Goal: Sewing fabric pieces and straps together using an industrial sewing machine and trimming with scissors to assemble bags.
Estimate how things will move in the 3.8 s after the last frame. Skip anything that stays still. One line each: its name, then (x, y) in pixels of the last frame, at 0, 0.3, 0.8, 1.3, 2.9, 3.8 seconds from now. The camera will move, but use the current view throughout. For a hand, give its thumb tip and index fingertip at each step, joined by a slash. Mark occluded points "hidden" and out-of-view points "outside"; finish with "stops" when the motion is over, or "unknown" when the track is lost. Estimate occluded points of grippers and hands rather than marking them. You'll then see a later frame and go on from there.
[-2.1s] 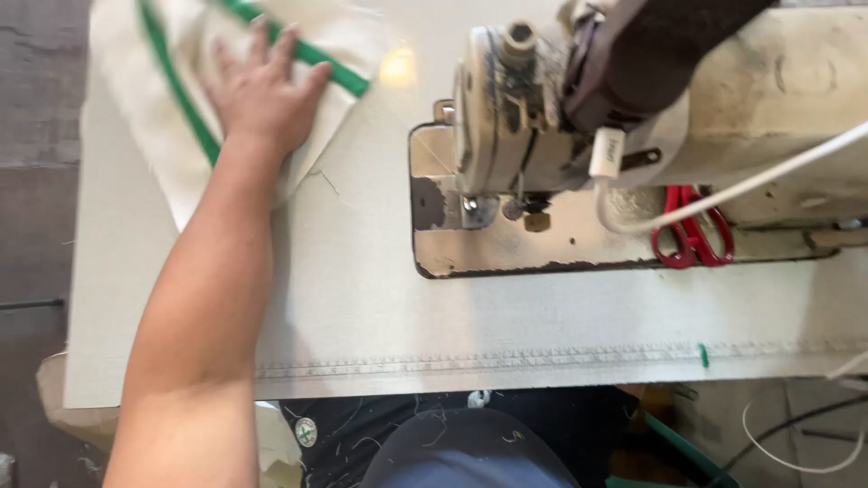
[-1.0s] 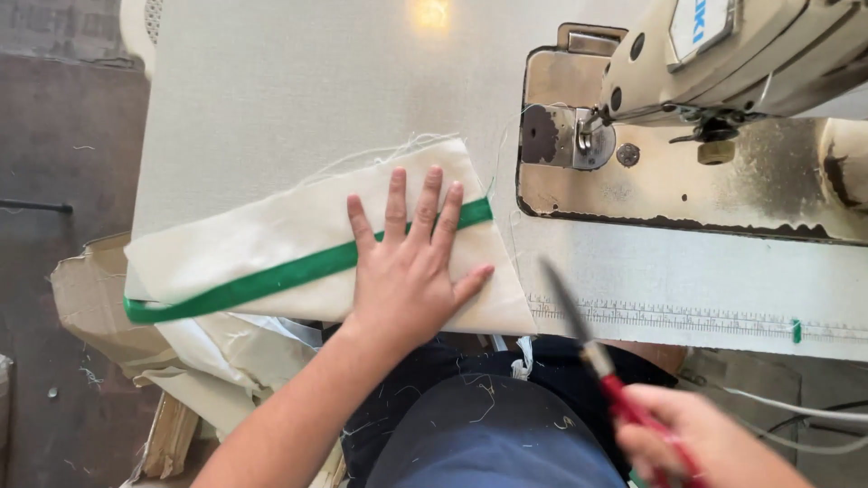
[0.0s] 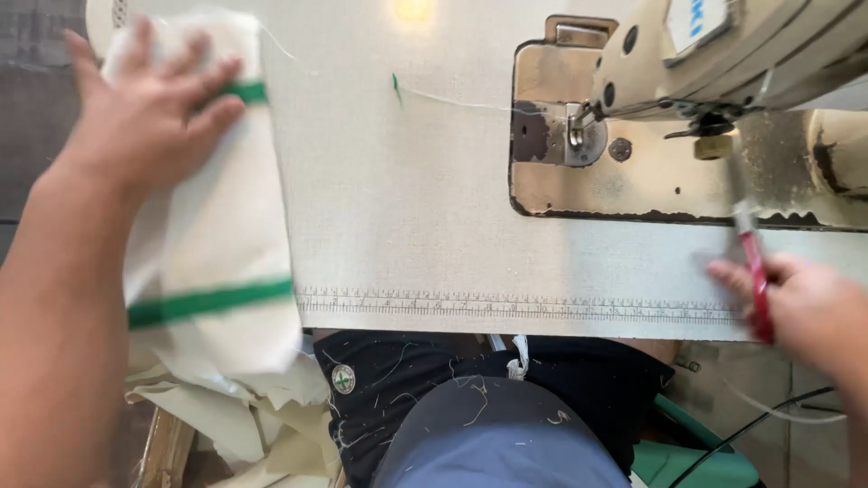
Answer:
white bag panel with green strap: (203, 197) (230, 128) (231, 126) (305, 209) outside (391, 214)
red-handled scissors: (747, 237) (829, 179) (829, 179) hidden hidden hidden
left hand: (238, 102)/(240, 56) (258, 3)/outside (316, 52)/outside (393, 195)/(345, 118) outside (284, 164)/(219, 110)
right hand: (708, 265)/(727, 290) (609, 218)/(631, 175) (611, 190)/(613, 187) (708, 134)/(720, 135) (838, 167)/(772, 193) (492, 276)/(488, 224)

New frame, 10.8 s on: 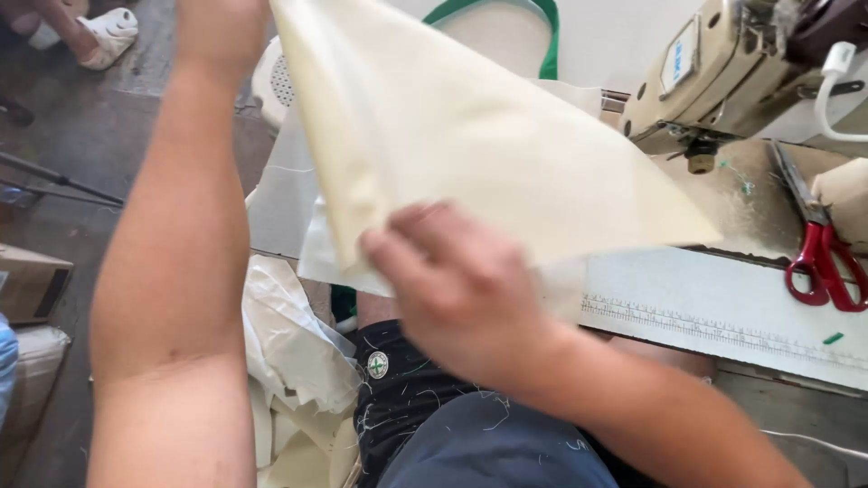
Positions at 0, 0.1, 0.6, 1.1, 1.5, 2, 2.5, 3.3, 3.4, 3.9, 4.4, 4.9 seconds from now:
pale yellow lining sheet: (468, 149) (463, 168) (430, 183) (433, 188) (405, 189) (447, 185) (466, 173) (451, 169) (450, 170) (458, 167) (448, 150) (442, 161)
right hand: (402, 247)/(377, 237) (369, 300)/(357, 281) (575, 287)/(570, 261) (537, 328)/(541, 320) (561, 252)/(554, 228) (574, 306)/(580, 303) (576, 278)/(576, 263) (584, 285)/(585, 286) (587, 285)/(585, 286) (572, 280)/(577, 274) (578, 281)/(578, 265) (571, 270)/(594, 218)

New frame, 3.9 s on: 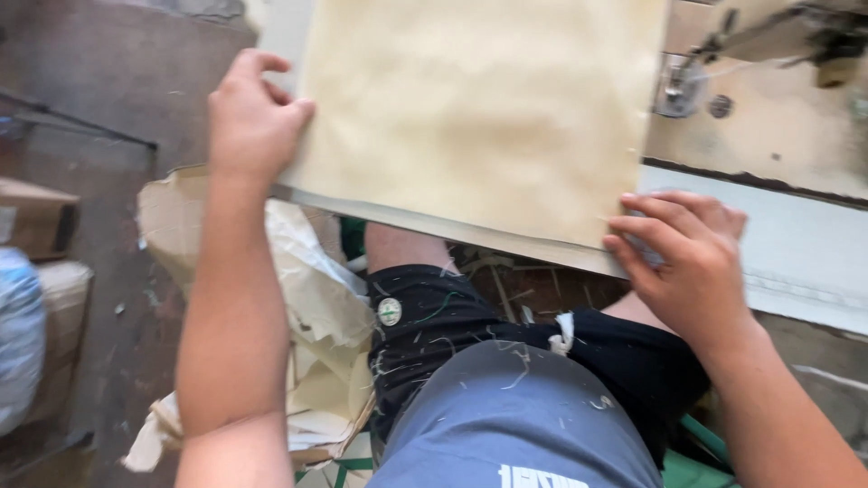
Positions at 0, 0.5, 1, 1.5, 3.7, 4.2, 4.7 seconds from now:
pale yellow lining sheet: (475, 88) (455, 71) (443, 89) (440, 93) (524, 113) stops
white fabric strip: hidden hidden hidden hidden (277, 300) (120, 264) (40, 113)
left hand: (305, 107)/(292, 72) (619, 97)/(639, 55) (624, 94)/(645, 45) (629, 92)/(645, 41) (281, 271)/(270, 272) (77, 241)/(6, 223) (42, 116)/(43, 118)
right hand: (610, 234)/(617, 226) (618, 235)/(621, 216) (611, 222)/(645, 156) (603, 235)/(616, 188) unknown

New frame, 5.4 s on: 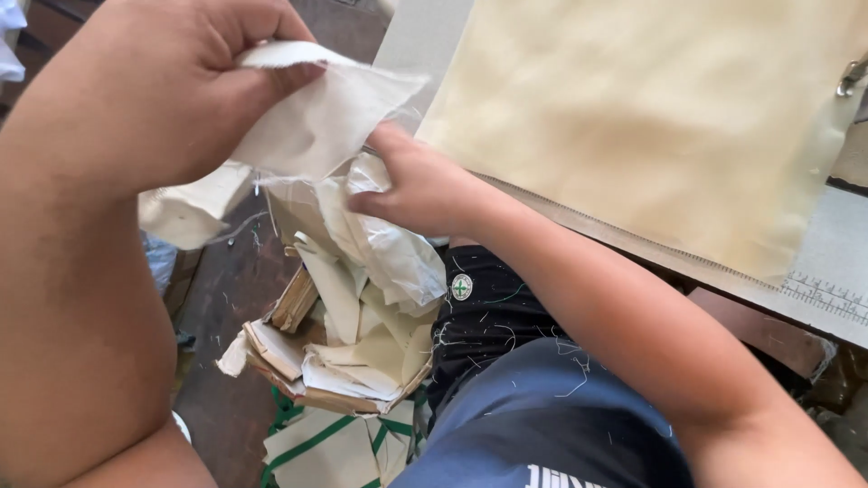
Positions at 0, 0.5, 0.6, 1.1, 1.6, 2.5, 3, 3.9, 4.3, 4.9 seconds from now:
white fabric strip: (305, 122) (327, 293) (342, 293) (282, 284) (266, 317) outside outside (605, 380) (702, 206) (638, 113)
left hand: (300, 60)/(298, 93) (350, 234)/(362, 226) (353, 243)/(358, 242) (328, 231)/(325, 251) (359, 284)/(349, 236) (732, 235)/(700, 241) (587, 312)/(578, 317) (457, 325)/(484, 318) (542, 140)/(537, 112) (497, 49)/outside
right hand: (350, 198)/(361, 136) (333, 207)/(347, 212) (343, 216)/(362, 221) (348, 213)/(363, 213) (358, 283)/(367, 232) outside outside (825, 482)/(793, 464) outside outside

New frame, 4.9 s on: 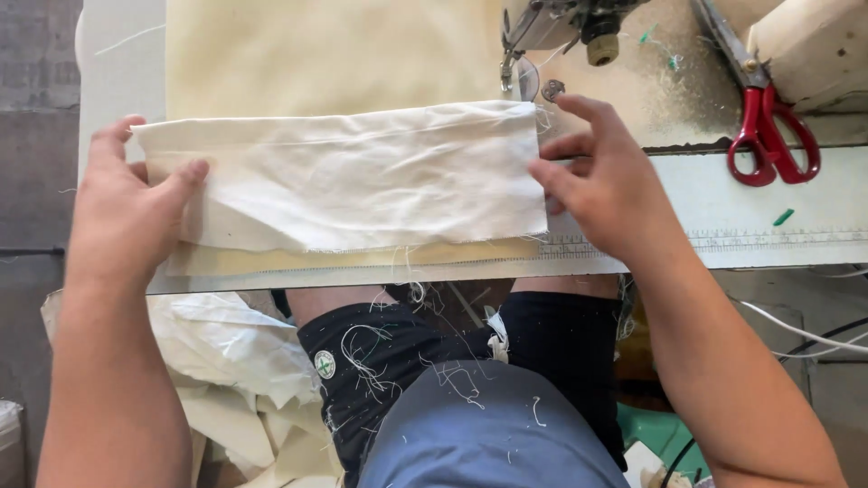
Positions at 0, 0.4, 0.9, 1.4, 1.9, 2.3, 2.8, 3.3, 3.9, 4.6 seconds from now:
pale yellow lining sheet: (332, 61) (332, 61) (332, 61) (332, 61) (353, 70) (355, 56) (348, 22) (336, 11) (337, 18) (342, 13)
white fabric strip: (353, 179) (335, 186) (343, 190) (343, 187) (339, 185) (341, 184) (338, 169) (326, 157) (324, 139) (331, 134)
left hand: (188, 167)/(140, 124) (175, 186)/(118, 122) (183, 191)/(134, 143) (460, 125)/(463, 93) (482, 115)/(482, 117) (500, 134)/(502, 133) (510, 167)/(503, 116) (504, 158)/(499, 100) (506, 161)/(499, 96) (500, 181)/(494, 111)
right hand: (537, 169)/(549, 114) (540, 235)/(530, 229) (538, 239)/(528, 238) (575, 235)/(530, 223) (550, 230)/(524, 233) (531, 223)/(522, 226) (522, 212)/(510, 173) (516, 200)/(502, 160) (541, 116)/(549, 97) (535, 207)/(512, 202)

